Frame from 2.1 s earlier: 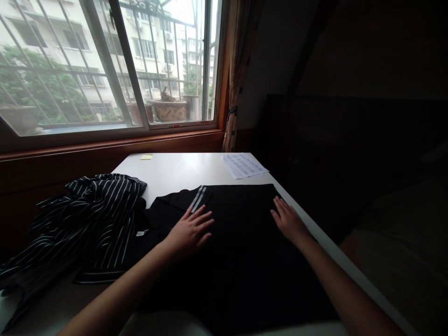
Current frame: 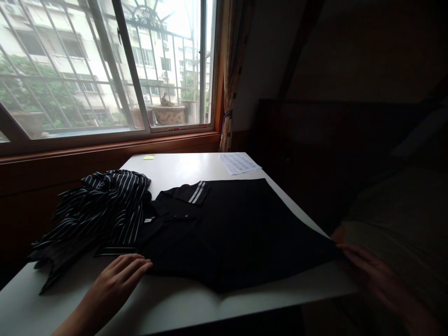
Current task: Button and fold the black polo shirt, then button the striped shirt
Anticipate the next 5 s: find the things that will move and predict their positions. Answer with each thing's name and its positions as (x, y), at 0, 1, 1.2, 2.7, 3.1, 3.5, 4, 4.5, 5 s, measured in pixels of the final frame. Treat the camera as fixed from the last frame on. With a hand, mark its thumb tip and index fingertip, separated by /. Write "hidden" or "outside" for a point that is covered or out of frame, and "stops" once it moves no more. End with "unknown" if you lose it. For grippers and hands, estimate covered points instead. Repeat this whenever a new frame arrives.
black polo shirt: (227, 229) (231, 230) (232, 233) (239, 232) (234, 220) (228, 215) (225, 214) (224, 216) (223, 218)
left hand: (138, 273)/(153, 266) (147, 285)/(160, 278) (150, 287)/(162, 284) (153, 259)/(163, 250) (163, 219)/(166, 214) (177, 203)/(177, 203) (177, 199)/(178, 198) (160, 236)/(162, 211) (173, 221)/(173, 215)
right hand: (347, 257)/(340, 247) (353, 251)/(346, 250) (358, 252)/(353, 250) unknown

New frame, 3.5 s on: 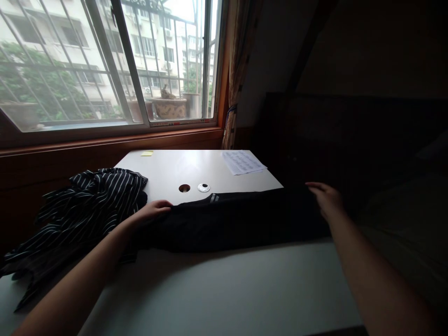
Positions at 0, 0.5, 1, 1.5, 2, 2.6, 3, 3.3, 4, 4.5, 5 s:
black polo shirt: (231, 222) (228, 222) (226, 224) (225, 227) (224, 225) (223, 221) (222, 222) (222, 220) (225, 218) (223, 237) (223, 250)
left hand: (173, 208)/(174, 208) (173, 205)/(175, 202) (152, 248)/(157, 218) (168, 230)/(169, 221) (168, 230)/(168, 233) (171, 201)/(170, 203) (169, 207)/(169, 209) (169, 207)/(169, 209) (170, 223)/(167, 211) (144, 249)/(144, 231) (171, 226)/(174, 222)
right hand: (310, 187)/(309, 185) (229, 197)/(225, 193) (216, 207)/(212, 206) (219, 209)/(216, 208) (227, 211)/(225, 209) (212, 195)/(216, 197) (211, 199)/(213, 196) (238, 201)/(241, 196) (296, 206)/(303, 204) (305, 228)/(312, 233) (290, 216)/(284, 211)

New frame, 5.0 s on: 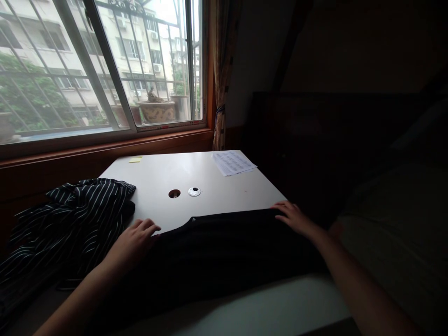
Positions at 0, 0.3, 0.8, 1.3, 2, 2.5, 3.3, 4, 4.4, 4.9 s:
left hand: (158, 236)/(162, 231) (168, 238)/(167, 235) (168, 240)/(168, 237) (188, 225)/(185, 226) (192, 219)/(192, 218) (192, 224)/(197, 216) (153, 288)/(167, 263) (157, 279)/(171, 259) (178, 253)/(186, 235) (176, 254)/(185, 236)
right hand: (279, 215)/(273, 210) (277, 213)/(278, 213) (279, 206)/(280, 205) (276, 206)/(274, 201) (277, 204)/(276, 196) (273, 205)/(271, 198) (283, 256)/(274, 237) (287, 244)/(281, 229) (276, 212)/(281, 211) (278, 208)/(283, 212)

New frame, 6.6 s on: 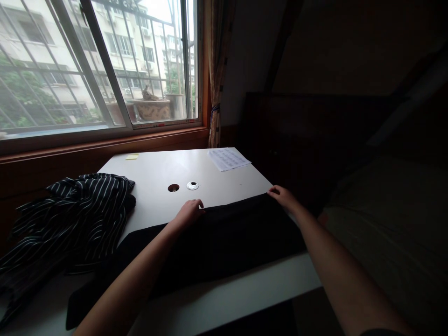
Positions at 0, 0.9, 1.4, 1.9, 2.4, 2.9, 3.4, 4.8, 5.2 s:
black polo shirt: (209, 244) (209, 245) (209, 245) (209, 244) (207, 246) (209, 247) (216, 249) stops
left hand: (203, 211)/(204, 209) (223, 233)/(226, 218) (181, 239)/(191, 223) (144, 252)/(156, 234) (89, 300)/(97, 272) (97, 289)/(97, 271) (113, 299)/(118, 275) (121, 277)/(127, 265) (118, 283)/(125, 267)
right hand: (269, 193)/(268, 193) (236, 215)/(233, 203) (263, 210)/(264, 198) (280, 213)/(278, 204) (291, 222)/(300, 229) (295, 226)/(309, 237) (304, 217)/(309, 223) (148, 241)/(147, 235) (148, 245)/(147, 232)

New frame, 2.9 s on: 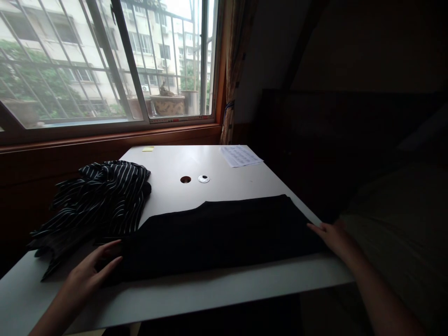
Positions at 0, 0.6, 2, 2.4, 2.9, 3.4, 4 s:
left hand: (119, 259)/(118, 244) (134, 268)/(137, 249) (140, 251)/(144, 242) (137, 256)/(143, 244) (155, 235)/(158, 227) (175, 218)/(172, 221) (173, 217)/(170, 222)
right hand: (307, 226)/(322, 238) (319, 217)/(323, 224) (163, 223)/(162, 218) (163, 226)/(162, 216) (198, 217)/(200, 213) (216, 205)/(217, 204) (237, 201)/(242, 198)

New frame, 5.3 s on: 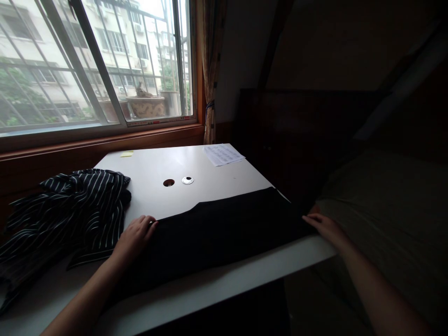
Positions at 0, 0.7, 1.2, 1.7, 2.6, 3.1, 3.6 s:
left hand: (156, 225)/(156, 224) (157, 225)/(156, 223) (157, 222)/(155, 223) (156, 221)/(154, 222) (155, 221)/(154, 222) (156, 221)/(156, 221) (222, 224)/(225, 210)
right hand: (304, 217)/(307, 219) (305, 221)/(307, 225) (313, 226)/(311, 225) unknown

